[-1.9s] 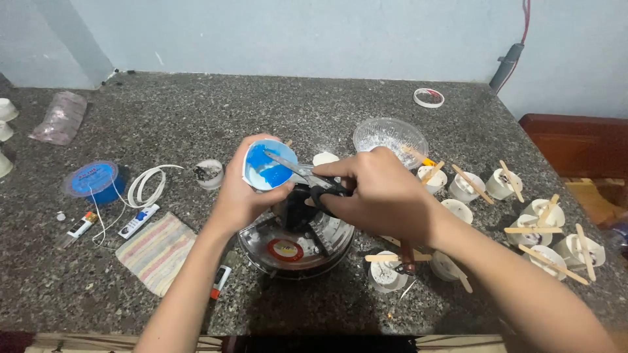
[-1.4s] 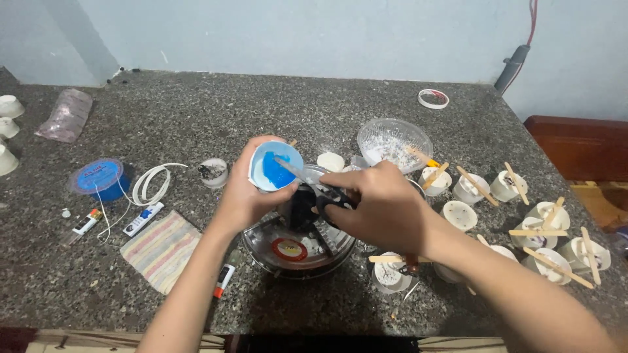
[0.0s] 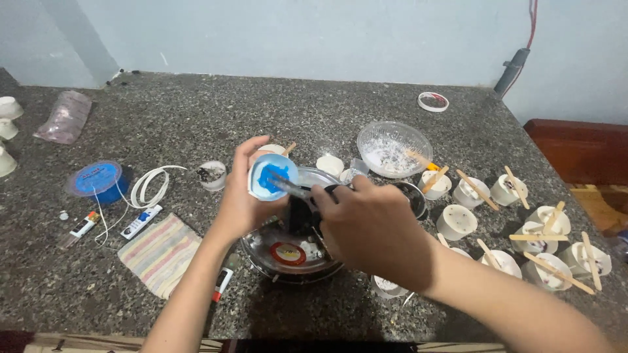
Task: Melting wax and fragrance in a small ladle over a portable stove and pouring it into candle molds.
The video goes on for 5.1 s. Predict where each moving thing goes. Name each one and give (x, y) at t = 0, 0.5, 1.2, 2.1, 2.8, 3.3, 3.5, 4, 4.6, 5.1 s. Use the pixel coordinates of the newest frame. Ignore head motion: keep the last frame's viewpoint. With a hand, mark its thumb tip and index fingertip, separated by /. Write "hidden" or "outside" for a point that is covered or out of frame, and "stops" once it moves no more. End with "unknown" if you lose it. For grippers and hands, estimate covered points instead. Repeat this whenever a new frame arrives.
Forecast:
small plastic cup of blue gel: (273, 177) (192, 192) (204, 207) stops
black-handled scissors: (309, 194) (344, 184) (366, 198) (359, 198) (343, 190) (346, 209) (339, 207) (341, 197) (334, 203) (340, 218)
yellow lighter with orange top: (222, 283) (222, 283) (222, 283) (230, 225) (289, 193) (247, 257) (252, 271) (257, 275) (265, 275) (262, 278)
chunk of blue fuel gel: hidden (296, 151) (326, 175) (316, 175) (295, 159) (310, 208) (314, 213) (300, 220) (305, 220) (300, 219)
left hand: (289, 200)/(267, 139) (220, 200)/(189, 181) (191, 280)/(224, 272) (235, 237)/(256, 225) (286, 166)/(291, 204) (240, 233)/(247, 281) (253, 242)/(248, 297) (259, 247)/(254, 303) (265, 249)/(263, 306) (264, 250)/(264, 305)
right hand: (323, 211)/(329, 197) (353, 212)/(346, 181) (384, 224)/(378, 200) (376, 226)/(369, 197) (361, 217)/(350, 186) (368, 220)/(359, 197) (360, 203)/(356, 209) (379, 196)/(378, 202) (355, 208)/(358, 216) (372, 213)/(368, 232)

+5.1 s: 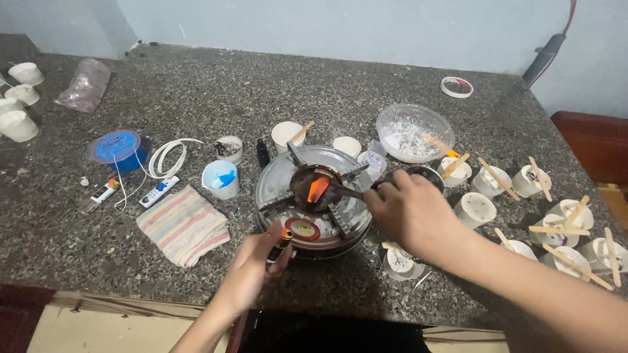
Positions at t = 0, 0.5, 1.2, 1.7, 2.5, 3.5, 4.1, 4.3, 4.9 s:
black-handled scissors: (357, 194) (338, 210) (165, 217) (181, 208) hidden (195, 209) stops
yellow lighter with orange top: (279, 246) (306, 247) (147, 234) (176, 220) hidden (182, 221) stops
small metal ladle with wooden handle: (424, 183) (424, 183) (424, 183) (427, 184) (424, 147) (333, 176) (335, 172) stops
thin metal stirring tool: hidden hidden (388, 187) (388, 187) (386, 171) (313, 176) (318, 176) (318, 181) (316, 182)
left hand: (280, 221)/(278, 274) (333, 242)/(329, 273) (167, 222)/(158, 258) (193, 211)/(169, 214) (229, 163)/(205, 138) (307, 175)/(316, 173) (307, 178)/(317, 180) stops
right hand: (389, 191)/(384, 211) (342, 238)/(353, 238) (403, 225)/(439, 231) (417, 226)/(442, 235) (436, 188)/(442, 180) (359, 195)/(357, 192) (361, 199)/(357, 186) stops

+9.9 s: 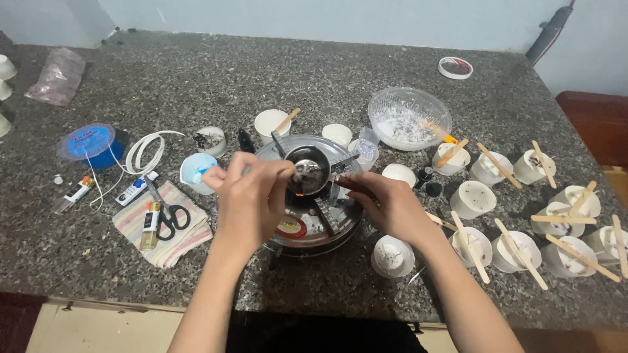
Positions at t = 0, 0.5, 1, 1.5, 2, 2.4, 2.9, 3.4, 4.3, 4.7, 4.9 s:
small metal ladle with wooden handle: (307, 171) (308, 169) (308, 170) (307, 169) (307, 169) (306, 163) (303, 176) (307, 176) (313, 157) (310, 162) (311, 165)
thin metal stirring tool: (295, 170) (299, 172) (301, 173) (300, 171) (302, 174) (286, 175) (264, 178) (269, 183) (129, 227) (155, 238) (136, 215)
left hand: (284, 168)/(292, 175) (286, 170)/(297, 178) (289, 171)/(297, 179) (286, 171)/(297, 183) (289, 176)/(304, 183) (228, 164)/(251, 156) (251, 170)/(267, 174) (221, 175)/(214, 149) (101, 219)/(136, 218) (115, 217)/(162, 227) (143, 207)/(184, 225)
right hand: (346, 195)/(342, 180) (347, 194)/(342, 179) (349, 194)/(342, 179) (348, 192)/(342, 179) (347, 193)/(341, 180) (363, 184)/(350, 168) (353, 197)/(355, 183) (355, 197)/(355, 182) (361, 184)/(363, 170) stops

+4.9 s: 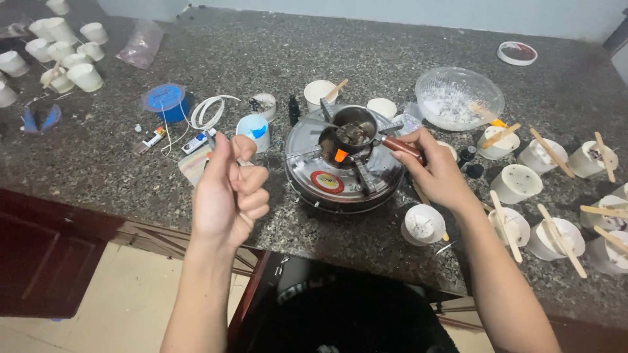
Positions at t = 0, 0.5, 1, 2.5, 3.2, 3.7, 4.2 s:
thin metal stirring tool: (211, 141) hidden hidden (350, 131) stops
left hand: (216, 136)/(245, 156) (302, 126)/(282, 120) (329, 99)/(342, 100) (339, 131)/(346, 136) (343, 133)/(349, 137) (339, 131)/(346, 135) (337, 130)/(345, 135)
right hand: (397, 154)/(400, 142) (399, 154)/(399, 144) (388, 162)/(390, 148) stops

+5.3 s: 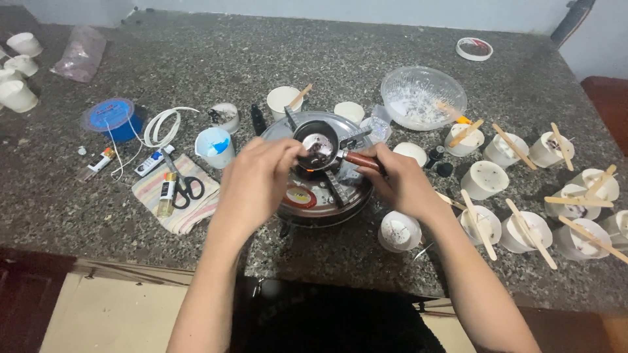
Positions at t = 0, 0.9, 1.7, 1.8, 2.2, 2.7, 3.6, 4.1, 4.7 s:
thin metal stirring tool: (307, 151) (308, 148) (300, 145) (298, 143) (300, 147) (308, 148) (287, 175) stops
left hand: (297, 152)/(305, 160) (295, 144)/(303, 152) (287, 137)/(299, 142) (286, 137)/(298, 139) (287, 140)/(298, 143) (301, 147)/(307, 147) (242, 134)/(239, 108) (251, 147)/(261, 135) (201, 190)/(180, 183)
right hand: (356, 171)/(359, 157) (358, 170)/(361, 157) (355, 174)/(360, 158) (353, 180)/(355, 160) (357, 186)/(355, 172) (351, 188)/(360, 181) (354, 193)/(364, 185) (436, 121)/(449, 124) (447, 133)/(450, 145)

